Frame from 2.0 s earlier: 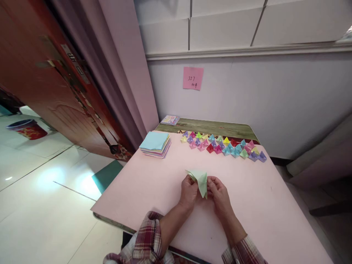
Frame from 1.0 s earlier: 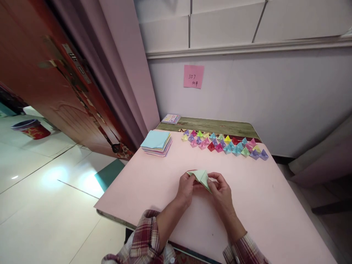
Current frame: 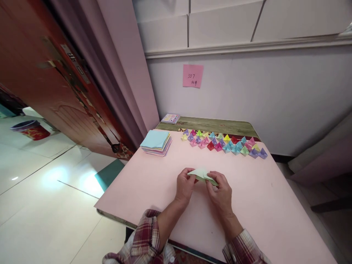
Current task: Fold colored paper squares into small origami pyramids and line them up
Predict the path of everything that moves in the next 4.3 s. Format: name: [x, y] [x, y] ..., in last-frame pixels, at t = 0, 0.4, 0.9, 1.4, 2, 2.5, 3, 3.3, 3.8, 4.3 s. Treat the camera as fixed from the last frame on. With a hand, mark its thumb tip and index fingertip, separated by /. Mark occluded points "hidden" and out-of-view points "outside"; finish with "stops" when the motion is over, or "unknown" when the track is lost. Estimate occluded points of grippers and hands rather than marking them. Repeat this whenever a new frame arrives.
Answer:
light green origami paper: [202, 175] [205, 178] [204, 179] [205, 179] [204, 181] [203, 183] [201, 182] [199, 184] [202, 187] [203, 187]
left hand: [197, 175]/[197, 172] [202, 180]/[203, 180] [199, 181]/[202, 179] [200, 179]/[199, 179] [201, 180]/[200, 183] [203, 183]/[206, 177] [205, 182]/[205, 178] [201, 181]/[202, 179] [204, 184]/[205, 181] [201, 175]/[205, 178]
right hand: [209, 181]/[208, 175] [213, 182]/[210, 177] [212, 182]/[208, 178] [210, 184]/[207, 179] [210, 185]/[207, 181] [207, 187]/[206, 183] [212, 186]/[204, 178] [211, 187]/[202, 180] [210, 185]/[205, 178] [211, 185]/[204, 173]

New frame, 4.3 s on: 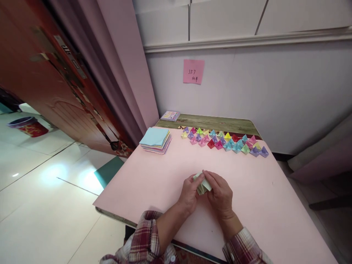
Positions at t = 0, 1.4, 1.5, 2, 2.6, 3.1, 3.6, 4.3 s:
light green origami paper: [203, 186] [202, 178] [203, 179] [201, 177] [202, 178] [202, 177] stops
left hand: [201, 173]/[206, 176] [197, 175]/[201, 170] [196, 175]/[202, 175] [191, 175]/[199, 174] [203, 178]/[201, 175] [202, 173]/[201, 170] [197, 173]/[197, 172] [198, 170]/[198, 170]
right hand: [212, 183]/[204, 171] [211, 177]/[209, 173] [213, 180]/[208, 175] [209, 181]/[207, 179] [208, 175]/[209, 179] [208, 175]/[209, 174] [208, 176]/[210, 173] [207, 172]/[206, 174]

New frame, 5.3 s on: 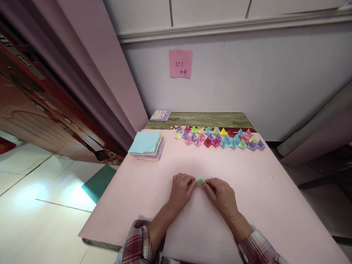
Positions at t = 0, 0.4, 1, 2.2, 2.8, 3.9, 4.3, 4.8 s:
light green origami paper: [200, 181] [197, 180] [196, 181] [200, 152] [197, 153] stops
left hand: [195, 184]/[196, 183] [193, 182]/[194, 181] [193, 184]/[193, 179] [198, 151]/[197, 154] [196, 151]/[195, 156] [199, 154]/[196, 155] [198, 152]/[196, 154] [194, 153]/[192, 153]
right hand: [205, 184]/[205, 184] [203, 181]/[204, 177] [199, 183]/[202, 181] [199, 150]/[200, 151] [200, 151]/[200, 154] [200, 149]/[199, 153] stops

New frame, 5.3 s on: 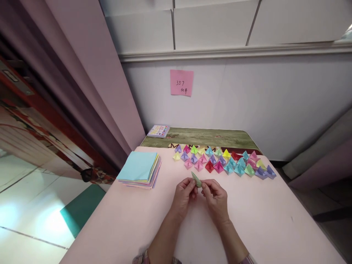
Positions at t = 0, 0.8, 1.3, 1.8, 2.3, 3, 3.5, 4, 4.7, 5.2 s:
light green origami paper: [197, 182] [198, 187] [197, 186] [201, 189] [192, 188] [194, 189] [198, 183] [198, 186] [195, 186] [198, 186]
left hand: [196, 181]/[197, 186] [199, 189]/[195, 189] [199, 187]/[194, 176] [203, 190]/[200, 192] [191, 179]/[189, 184] [192, 182]/[192, 184] [198, 185]/[197, 185] [198, 183]/[195, 179] [192, 180]/[191, 184] [198, 184]/[197, 186]
right hand: [204, 185]/[201, 183] [202, 187]/[204, 189] [200, 185]/[201, 179] [204, 183]/[203, 187] [196, 190]/[196, 189] [199, 189]/[199, 186] [203, 185]/[204, 184] [201, 183]/[202, 184] [199, 189]/[198, 189] [201, 186]/[200, 184]

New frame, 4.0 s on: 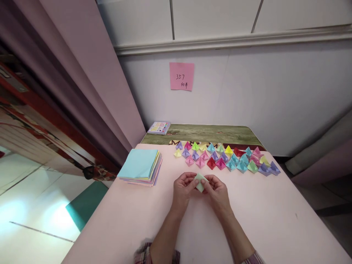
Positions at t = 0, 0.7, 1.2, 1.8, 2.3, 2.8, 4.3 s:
left hand: [199, 180]/[196, 176] [193, 177]/[193, 181] [200, 181]/[198, 183] [199, 182]/[196, 175] [201, 184]/[199, 181] [203, 186]/[201, 183] [200, 181]/[198, 184]

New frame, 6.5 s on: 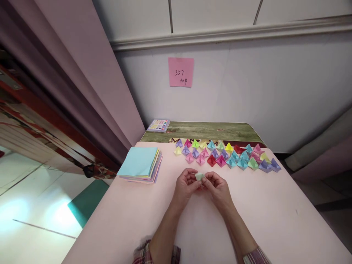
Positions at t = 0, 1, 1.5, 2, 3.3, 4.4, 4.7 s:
light green origami paper: [199, 177] [199, 177] [199, 177] [200, 175] [198, 182] stops
left hand: [203, 181]/[198, 174] [203, 180]/[201, 185] [202, 180]/[203, 184] [203, 180]/[204, 183] [198, 177]/[196, 182] [194, 182]/[193, 184] [191, 182]/[195, 180]

